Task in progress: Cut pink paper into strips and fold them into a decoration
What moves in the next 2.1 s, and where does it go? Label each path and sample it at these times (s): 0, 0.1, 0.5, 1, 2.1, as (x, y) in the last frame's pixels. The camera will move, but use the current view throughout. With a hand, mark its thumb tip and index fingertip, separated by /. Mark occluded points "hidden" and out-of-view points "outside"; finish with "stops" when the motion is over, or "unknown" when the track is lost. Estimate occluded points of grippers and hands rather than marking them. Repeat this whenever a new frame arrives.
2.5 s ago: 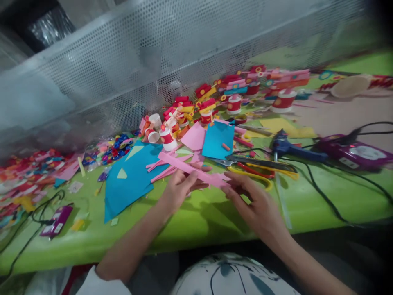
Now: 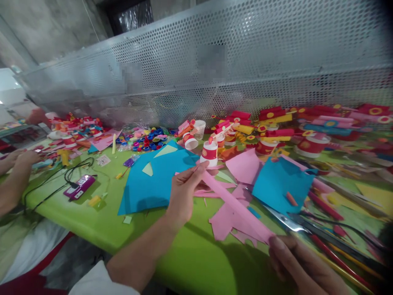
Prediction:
long pink paper strip: (232, 203) (234, 203) (233, 195) (230, 200) (210, 183)
left hand: (205, 167)/(209, 162) (202, 164)/(207, 162) (237, 196)/(249, 203) (252, 215)/(250, 220) (247, 213)/(238, 205)

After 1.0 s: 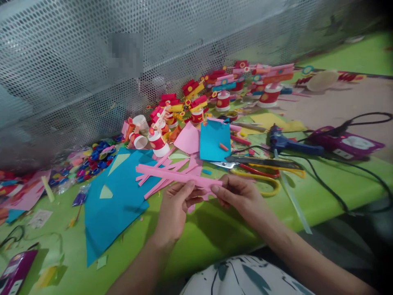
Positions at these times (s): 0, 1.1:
long pink paper strip: (179, 177) (158, 174)
left hand: (196, 180)/(199, 183) (193, 180)/(188, 177)
right hand: (210, 187)/(223, 197) (293, 170)/(284, 167)

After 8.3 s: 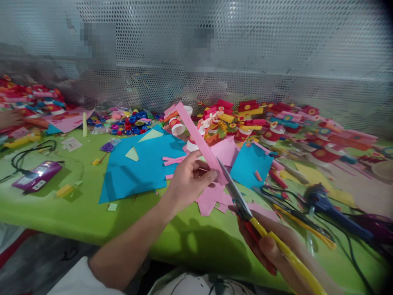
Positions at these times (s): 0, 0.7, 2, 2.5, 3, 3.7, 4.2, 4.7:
long pink paper strip: (200, 143) (202, 144) (203, 150) (207, 155) (208, 157) stops
left hand: (222, 171)/(214, 156) (224, 173)/(215, 157) (214, 161)/(207, 150) (217, 163)/(207, 151) (218, 163)/(208, 153) (222, 166)/(212, 156) stops
right hand: (263, 238)/(239, 232) (257, 238)/(246, 238) (254, 244)/(244, 237) (248, 244)/(244, 231) (252, 242)/(235, 220) (249, 237)/(245, 235) (247, 237)/(247, 238) (244, 234)/(239, 227)

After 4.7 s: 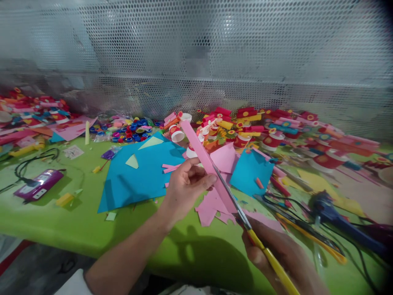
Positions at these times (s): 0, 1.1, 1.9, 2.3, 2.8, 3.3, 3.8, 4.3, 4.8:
long pink paper strip: (208, 166) (215, 174) (216, 181) (217, 180) (217, 183) (217, 182) (217, 182) (218, 186) (220, 191)
scissors with yellow and red handles: (251, 233) (257, 239) (257, 240) (260, 238) (260, 236) (256, 234) stops
left hand: (218, 176)/(211, 163) (210, 164)/(209, 164) (211, 166)/(206, 171) (212, 166)/(205, 172) (211, 165)/(201, 171) (211, 166)/(203, 172) stops
right hand: (244, 247)/(241, 238) (249, 253)/(240, 226) (248, 248)/(243, 221) (250, 245)/(245, 213) (250, 245)/(246, 218) (246, 241)/(241, 212) (248, 238)/(241, 214) (248, 246)/(242, 213) (254, 253)/(236, 218)

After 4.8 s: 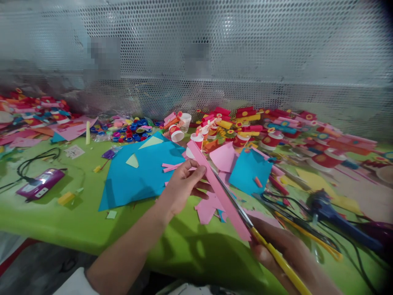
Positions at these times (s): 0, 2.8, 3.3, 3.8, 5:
long pink paper strip: (218, 188) (227, 199) stops
left hand: (212, 165)/(201, 171) (223, 175)/(212, 182) (223, 174)/(213, 181) (222, 175)/(212, 182) (217, 172)/(209, 175)

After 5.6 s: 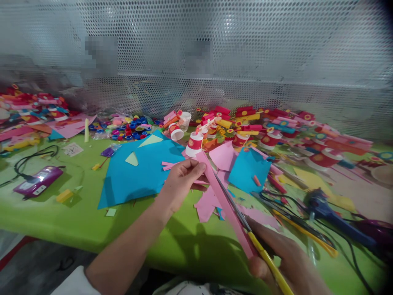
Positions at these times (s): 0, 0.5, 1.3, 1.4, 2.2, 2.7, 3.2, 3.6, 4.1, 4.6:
long pink paper strip: (225, 205) (230, 207) (232, 210) (232, 210) (232, 211) (231, 210) (233, 211) (233, 214) (235, 216) (232, 206)
scissors with yellow and red handles: (251, 235) (252, 233) (252, 231) (252, 231) (249, 226) (247, 224) (246, 222) (245, 218) (246, 217) (255, 215)
left hand: (211, 163)/(205, 172) (212, 165)/(207, 173) (215, 167)/(210, 174) (214, 167)/(209, 174) (215, 170)/(213, 177) (215, 169)/(211, 176) (217, 169)/(210, 177) (220, 172)/(213, 179) (222, 175)/(215, 182) (213, 167)/(207, 174)
right hand: (249, 263)/(236, 217) (247, 255)/(235, 214) (246, 251)/(236, 213) (245, 252)/(235, 215) (242, 245)/(234, 210) (242, 242)/(233, 210) (239, 240)/(230, 216) (236, 233)/(232, 212) (235, 232)/(234, 216) (244, 223)/(244, 204)

